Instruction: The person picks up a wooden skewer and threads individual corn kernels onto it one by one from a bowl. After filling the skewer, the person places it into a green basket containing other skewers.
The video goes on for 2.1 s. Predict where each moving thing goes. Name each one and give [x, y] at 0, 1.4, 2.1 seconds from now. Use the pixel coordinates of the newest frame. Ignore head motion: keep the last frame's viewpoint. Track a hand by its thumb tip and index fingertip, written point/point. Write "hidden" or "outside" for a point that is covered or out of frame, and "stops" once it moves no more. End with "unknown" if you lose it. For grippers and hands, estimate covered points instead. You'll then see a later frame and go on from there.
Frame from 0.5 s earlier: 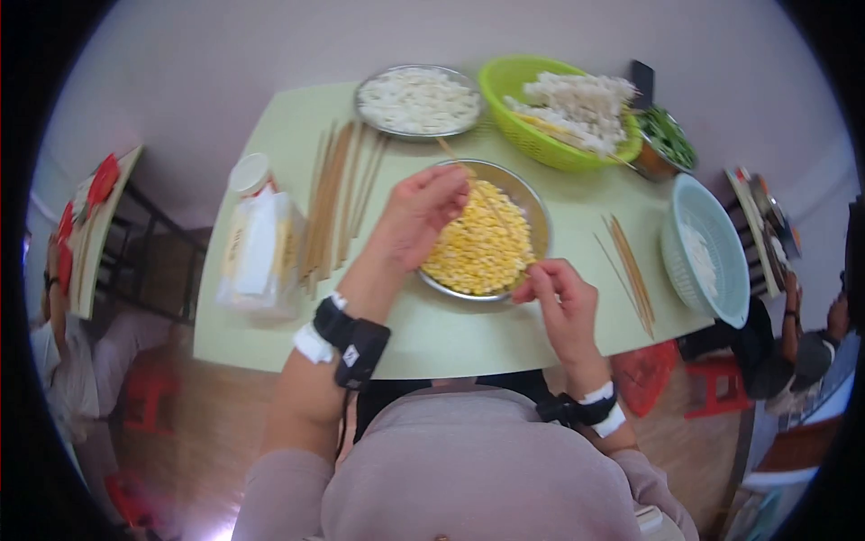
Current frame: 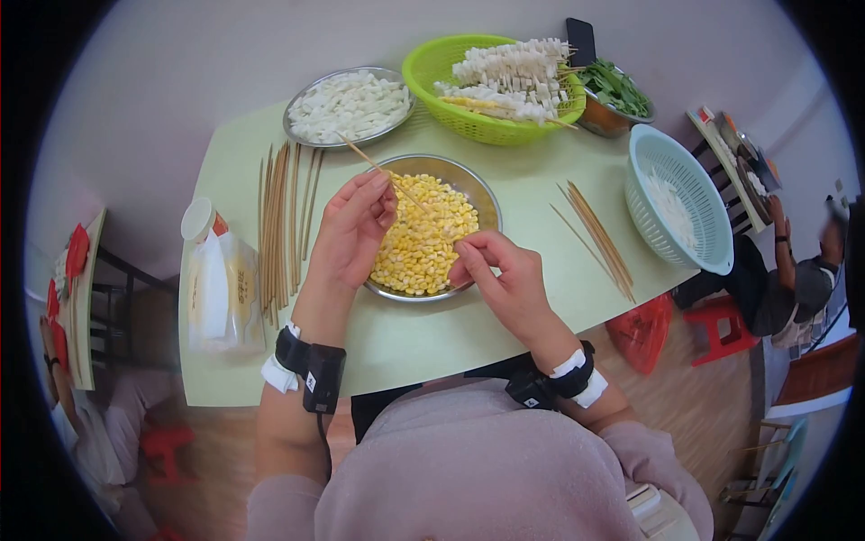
wooden skewer with corn kernels: [404, 192] [485, 168] [401, 66]
left hand: [376, 179]/[385, 178] [391, 225]/[389, 214] [387, 215]/[389, 200]
right hand: [463, 251]/[461, 251] [520, 200]/[517, 201] [451, 49]/[457, 55]

